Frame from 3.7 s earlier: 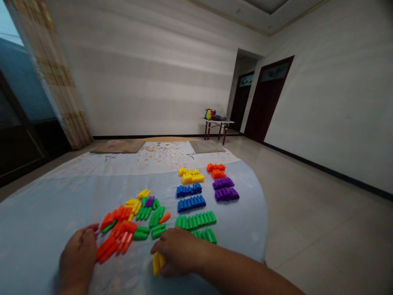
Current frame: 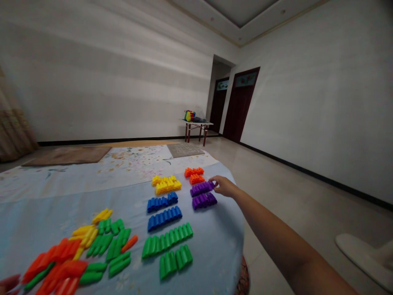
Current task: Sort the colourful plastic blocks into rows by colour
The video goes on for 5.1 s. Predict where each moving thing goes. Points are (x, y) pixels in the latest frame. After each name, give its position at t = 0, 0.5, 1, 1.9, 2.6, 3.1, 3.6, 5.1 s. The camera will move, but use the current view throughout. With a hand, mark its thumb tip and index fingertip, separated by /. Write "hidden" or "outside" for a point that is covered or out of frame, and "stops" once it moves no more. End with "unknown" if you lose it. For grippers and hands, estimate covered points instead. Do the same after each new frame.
green block pair: (119, 264) (119, 264) (119, 264) (113, 281) (168, 235) hidden hidden hidden
green block cluster: (118, 244) (118, 244) (118, 244) (118, 244) (118, 244) (118, 244) (113, 253) hidden
right hand: (215, 189)/(208, 182) (202, 190)/(194, 185) (187, 192)/(179, 186) outside/(106, 281) (173, 244)/(161, 230) (159, 245)/(153, 232) (114, 265)/(110, 251) (203, 226)/(201, 222)

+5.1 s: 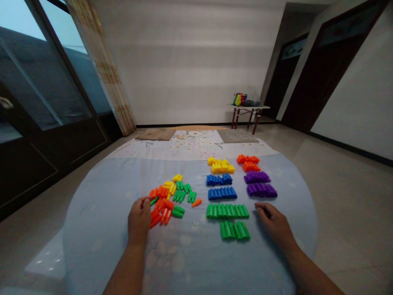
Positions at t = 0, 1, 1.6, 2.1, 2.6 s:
three joined orange blocks: (155, 219) hidden (174, 227) (186, 225) (186, 225)
right hand: (258, 210)/(255, 206) (256, 209)/(250, 206) (255, 210)/(250, 207) (255, 211)/(250, 208) (243, 212)/(237, 208)

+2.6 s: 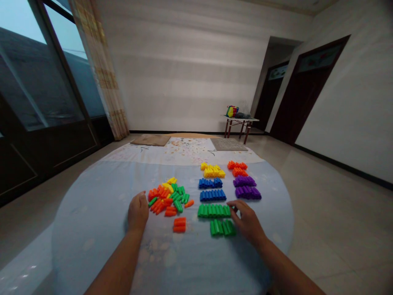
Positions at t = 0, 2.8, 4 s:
three joined orange blocks: (179, 225) (234, 161) hidden
orange block cluster: (158, 206) (158, 206) (174, 233)
right hand: (231, 210)/(226, 207) (234, 162)/(229, 158) (177, 232)/(172, 224)

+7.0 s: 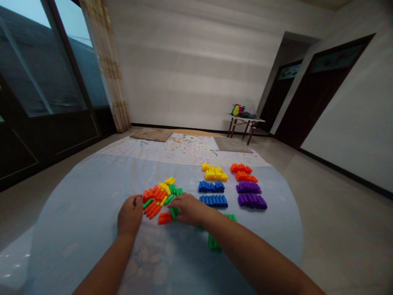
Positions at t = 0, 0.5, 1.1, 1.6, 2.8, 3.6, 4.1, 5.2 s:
green block pair: (174, 213) (169, 240) (204, 222) (230, 216) hidden hidden hidden hidden
orange block pair: (165, 218) (165, 218) (165, 218) (165, 218) (161, 231) (206, 213) (205, 219) (205, 219)
green block cluster: (173, 200) (173, 200) (173, 200) (173, 200) (173, 200) (173, 200) (173, 200) (161, 222)
right hand: (178, 218)/(168, 210) (169, 258)/(165, 244) (205, 237)/(192, 215) (239, 226)/(224, 208) (156, 238)/(156, 225) (208, 219)/(203, 205) (197, 212)/(194, 198) (160, 235)/(162, 217)

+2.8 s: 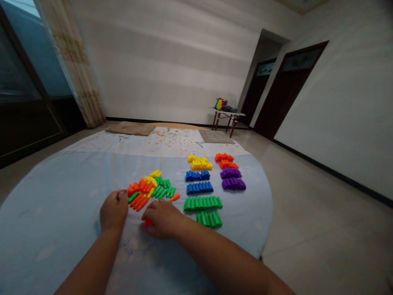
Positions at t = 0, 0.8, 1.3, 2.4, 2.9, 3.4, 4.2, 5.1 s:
orange block pair: (149, 221) (193, 199) (192, 203) (192, 203) (192, 203) (192, 203) (193, 201) (236, 161)
green block cluster: (160, 193) (160, 193) (160, 193) (149, 213) (150, 232) (181, 207) hidden hidden
right hand: (144, 228)/(143, 217) (195, 204)/(190, 193) (184, 199)/(180, 187) (148, 225)/(149, 209) (151, 243)/(142, 223) (179, 219)/(173, 202) (192, 210)/(188, 195) (235, 165)/(232, 160)

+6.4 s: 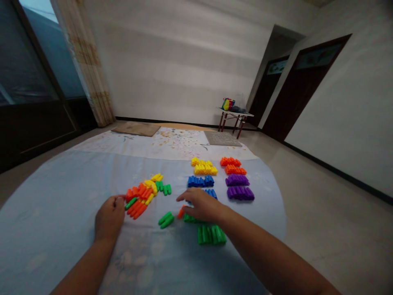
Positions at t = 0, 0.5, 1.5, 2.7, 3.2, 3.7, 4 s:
green block pair: (166, 220) (160, 231) (198, 210) hidden hidden hidden hidden
single orange block: (181, 213) (181, 213) (181, 213) (231, 164) (238, 163) hidden hidden
right hand: (184, 210)/(177, 202) (154, 247)/(163, 226) (196, 222)/(191, 203) (230, 166)/(229, 163) (237, 165)/(237, 166) (237, 158)/(236, 161) (188, 176)/(186, 177)

